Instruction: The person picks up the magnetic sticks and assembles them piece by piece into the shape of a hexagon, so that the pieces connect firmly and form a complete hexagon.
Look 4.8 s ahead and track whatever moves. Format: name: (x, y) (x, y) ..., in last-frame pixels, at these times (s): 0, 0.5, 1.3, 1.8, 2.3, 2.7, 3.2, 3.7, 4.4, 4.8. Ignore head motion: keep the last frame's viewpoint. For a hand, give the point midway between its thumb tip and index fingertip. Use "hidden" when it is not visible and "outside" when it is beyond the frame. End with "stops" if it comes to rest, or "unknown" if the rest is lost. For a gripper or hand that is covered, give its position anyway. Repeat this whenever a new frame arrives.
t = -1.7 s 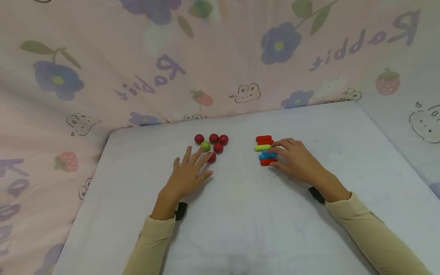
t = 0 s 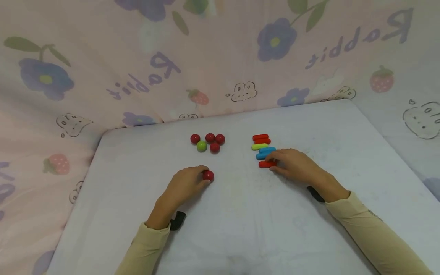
red magnetic stick: (267, 164) (264, 162) (233, 167) (223, 171) (221, 173) stops
right hand: (272, 168) (267, 166) (236, 169) (227, 173) (225, 177) stops

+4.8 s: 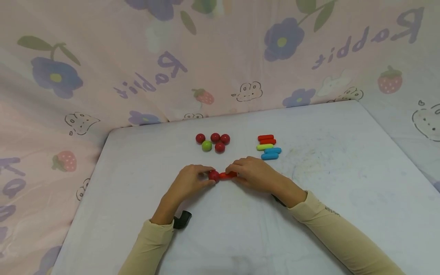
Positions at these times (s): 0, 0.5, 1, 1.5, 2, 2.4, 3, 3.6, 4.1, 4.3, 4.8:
red magnetic ball: (220, 147) (220, 147) (220, 147) (219, 148) (222, 147) (225, 149) (230, 154) (240, 156) (243, 163) (243, 167) (244, 167)
right hand: (232, 178) (231, 176) (229, 155) (223, 150) (223, 152) (225, 152) (229, 157) (242, 158) (243, 165) (242, 168) (244, 169)

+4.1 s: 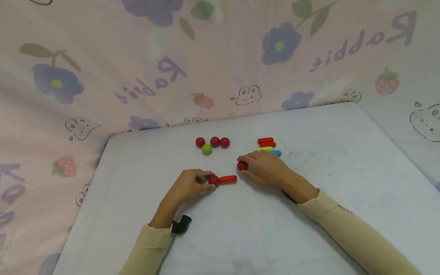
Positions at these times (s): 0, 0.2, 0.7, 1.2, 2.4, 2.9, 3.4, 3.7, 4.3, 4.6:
red magnetic ball: (243, 166) (243, 169) (244, 169) (243, 173) stops
right hand: (243, 168) (242, 171) (244, 171) (244, 175) (243, 178) (249, 173) (275, 161) (273, 163) stops

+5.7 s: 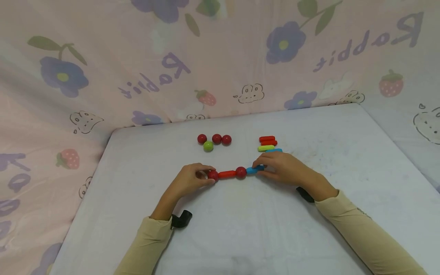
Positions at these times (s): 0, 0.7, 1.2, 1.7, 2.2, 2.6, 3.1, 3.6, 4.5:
red magnetic stick: (228, 175) (222, 177) stops
red magnetic ball: (241, 173) (235, 175) (233, 177) stops
blue magnetic stick: (255, 170) (250, 172) (248, 174) stops
red magnetic ball: (226, 140) (226, 140) (226, 140) (226, 140) (226, 140) (226, 140) (227, 140) (232, 143) (234, 149)
right hand: (259, 173) (257, 175) (255, 176) (256, 162) (244, 150) (238, 145) (232, 143) (234, 144) (235, 151)

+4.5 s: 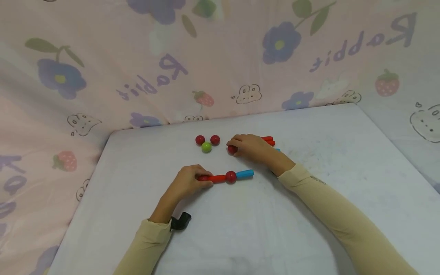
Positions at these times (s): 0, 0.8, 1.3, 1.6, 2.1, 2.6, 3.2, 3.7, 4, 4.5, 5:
red magnetic ball: (232, 149) (249, 154) (257, 160) (258, 167) (257, 170) (258, 174) (256, 174) (257, 175) (255, 176) stops
left hand: (214, 182) (214, 181) (212, 182) (212, 182) (211, 181) (211, 181) (217, 184) (229, 177) (229, 179) stops
right hand: (233, 151) (250, 156) (258, 163) (259, 170) (258, 174) (258, 178) (258, 179) (258, 179) (256, 179) (256, 177) (265, 167)

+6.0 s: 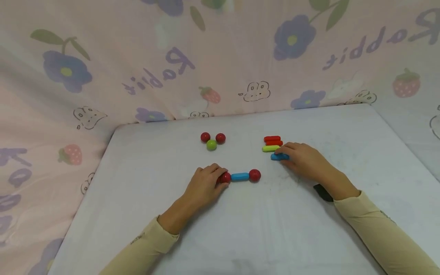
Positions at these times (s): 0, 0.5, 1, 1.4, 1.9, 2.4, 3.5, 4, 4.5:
red magnetic ball: hidden (191, 177) (191, 177) (191, 177) (191, 177) (191, 177) (183, 183) stops
blue magnetic stick: (240, 176) (238, 174) (238, 175) (238, 175) (238, 175) (238, 175) (227, 179) (231, 180) hidden
red magnetic ball: (254, 176) (253, 173) (253, 174) (253, 174) (253, 174) (253, 174) (240, 177) stops
blue magnetic stick: (279, 157) (277, 158) (274, 161) (270, 164) (269, 169) (267, 170) (255, 174) (252, 176) (252, 176)
left hand: (229, 180) (228, 177) (228, 177) (228, 177) (228, 177) (228, 177) (232, 180) (240, 180) (241, 181)
right hand: (282, 160) (280, 163) (277, 165) (274, 168) (272, 172) (271, 173) (259, 177) (256, 178) (249, 163)

